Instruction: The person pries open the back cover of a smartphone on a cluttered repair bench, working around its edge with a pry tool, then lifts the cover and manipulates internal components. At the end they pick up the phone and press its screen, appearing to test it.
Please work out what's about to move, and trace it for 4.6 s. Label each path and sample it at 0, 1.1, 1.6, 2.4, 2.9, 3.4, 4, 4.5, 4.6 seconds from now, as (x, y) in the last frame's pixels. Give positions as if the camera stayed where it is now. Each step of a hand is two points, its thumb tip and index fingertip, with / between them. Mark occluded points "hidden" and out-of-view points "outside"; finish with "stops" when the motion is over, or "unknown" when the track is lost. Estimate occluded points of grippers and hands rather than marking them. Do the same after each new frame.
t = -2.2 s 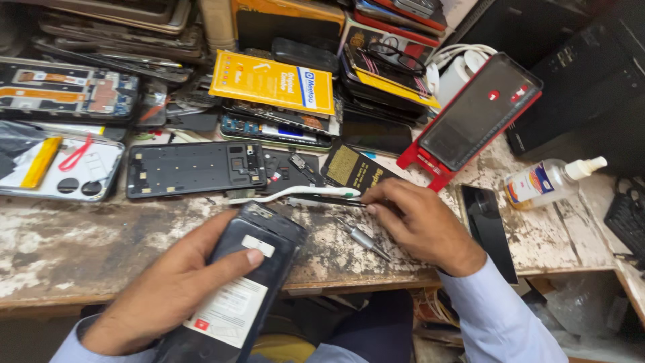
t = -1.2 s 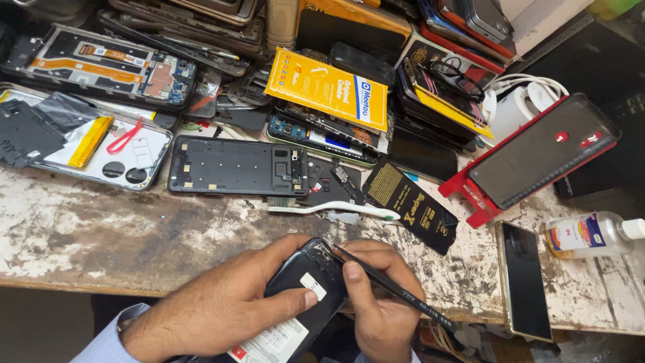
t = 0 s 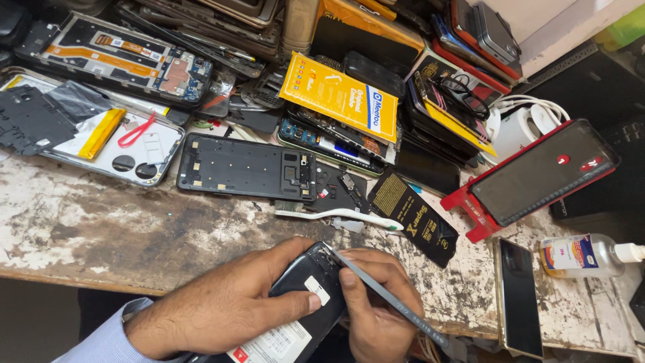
black smartphone with white labels: (287, 321) (289, 319) (289, 317) (289, 315) (287, 318) (282, 318) (278, 315) stops
black tweezers: (385, 295) (385, 298) (370, 304) (375, 296) (390, 295) (378, 295) (384, 278) (378, 285) (380, 263)
left hand: (310, 305)/(323, 262) (320, 301)/(328, 259) (315, 300)/(325, 253) (316, 299)/(322, 256) (315, 302)/(319, 260) (308, 304)/(314, 256) stops
right hand: (344, 270)/(346, 267) (344, 269)/(347, 263) (331, 268)/(339, 262) (337, 264)/(340, 259) (346, 268)/(344, 265) (333, 266)/(336, 261) (338, 262)/(336, 263) (330, 261)/(332, 258) (335, 255)/(331, 256)

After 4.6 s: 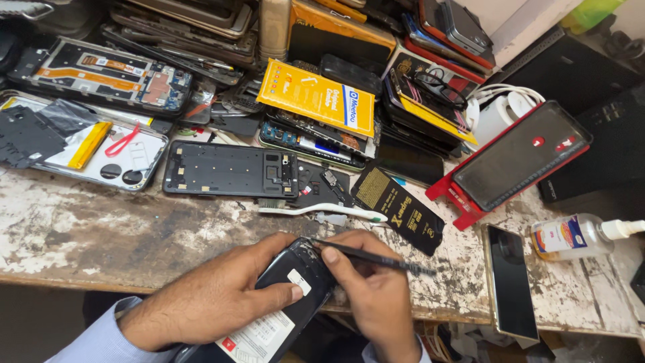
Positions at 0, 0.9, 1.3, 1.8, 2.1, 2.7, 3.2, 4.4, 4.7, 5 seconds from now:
black tweezers: (373, 257) (431, 308) (448, 260) (413, 253) (407, 253) (384, 282) (381, 281) (374, 242) (371, 242) (385, 253)
right hand: (329, 252)/(325, 254) (381, 273)/(392, 264) (442, 277)/(450, 240) (414, 270)/(421, 249) (409, 269)/(414, 246) (339, 267)/(351, 257) (334, 266)/(353, 258) (333, 247)/(343, 240) (336, 248)/(344, 240) (339, 252)/(350, 244)

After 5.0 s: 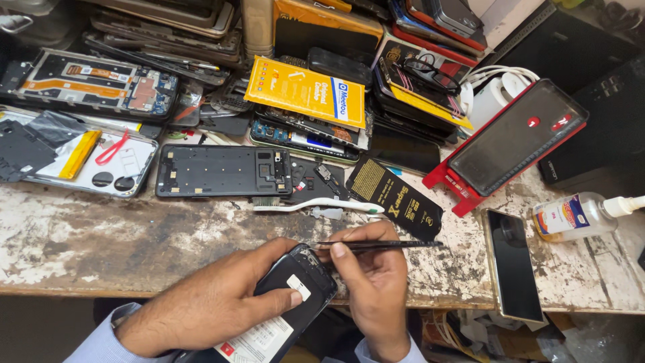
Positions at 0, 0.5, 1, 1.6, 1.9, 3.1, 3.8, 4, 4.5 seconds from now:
black smartphone with white labels: (272, 317) (273, 318) (273, 322) (271, 318) (272, 317) (277, 296) (289, 313) stops
black tweezers: (380, 244) (379, 256) (373, 246) (396, 242) (439, 222) (395, 241) stops
silver precision screwdriver: (386, 255) (386, 255) (386, 255) (386, 255) (386, 255) (405, 247) (340, 269) (338, 263) (345, 261)
left hand: (295, 300)/(303, 259) (298, 301)/(301, 258) (293, 304)/(297, 257) (297, 301)/(304, 261) (297, 303)/(303, 259) (273, 243)/(310, 208) (270, 233)/(327, 232) (270, 235)/(327, 232) (278, 237)/(331, 230)
right hand: (340, 246)/(350, 237) (332, 256)/(348, 247) (330, 251)/(341, 244) (359, 241)/(369, 233) (425, 251)/(433, 234) (399, 254)/(409, 244) (348, 283)/(352, 260) (343, 278)/(345, 253) (348, 274)/(349, 248)

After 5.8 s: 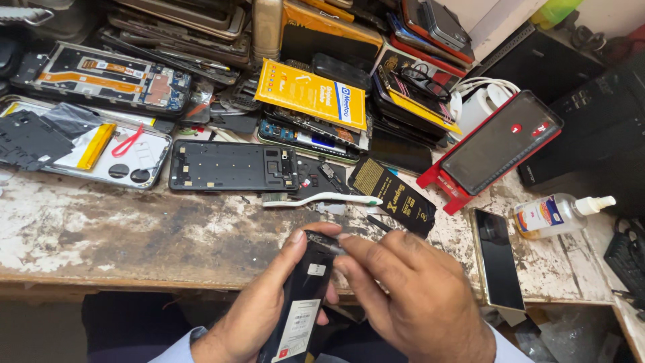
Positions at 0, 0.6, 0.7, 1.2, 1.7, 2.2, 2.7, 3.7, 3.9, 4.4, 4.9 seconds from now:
silver precision screwdriver: (344, 246) (342, 240) (345, 236) (347, 242) (346, 243) (354, 241) hidden hidden hidden (362, 238) (370, 231)
left hand: (293, 232)/(339, 231) (292, 229)/(338, 227) (292, 225)/(340, 226) (289, 229)/(335, 231) (292, 227)/(338, 228) (293, 225)/(336, 232) (291, 220)/(341, 226) (299, 216)/(349, 225) (296, 222)/(340, 229) stops
right hand: (345, 261)/(349, 233) (347, 255)/(346, 230) (344, 270)/(343, 244) (332, 251)/(335, 227) (338, 254)/(328, 220) (353, 267)/(330, 243) (344, 263)/(332, 232) (342, 261)/(334, 233) (350, 264)/(337, 236) (355, 254)/(361, 220) (373, 244)/(379, 214)

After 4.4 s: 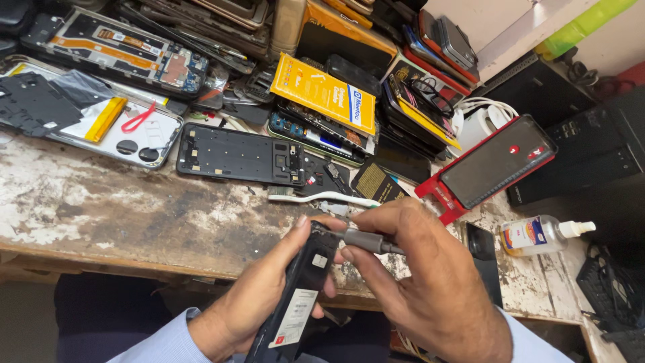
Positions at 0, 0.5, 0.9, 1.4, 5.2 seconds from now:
right hand: (353, 255)/(363, 222) (370, 248)/(378, 219) (360, 266)/(360, 235) (343, 261)/(345, 224) outside

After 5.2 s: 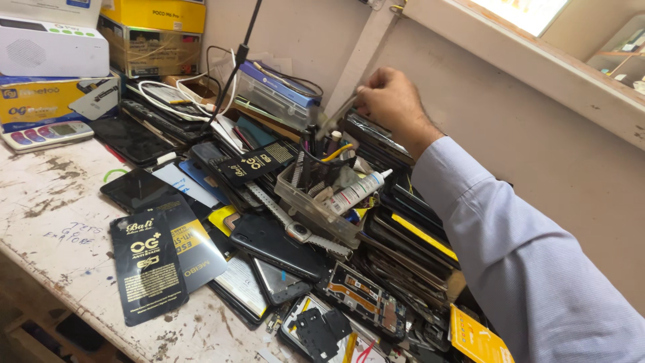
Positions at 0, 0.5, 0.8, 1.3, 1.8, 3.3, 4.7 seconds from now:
thin silver metal pry tool: (341, 111) (349, 98) (377, 80) outside outside outside outside
right hand: (360, 89)/(363, 93) (388, 85)/(388, 91) (415, 79)/(410, 83) outside outside outside outside

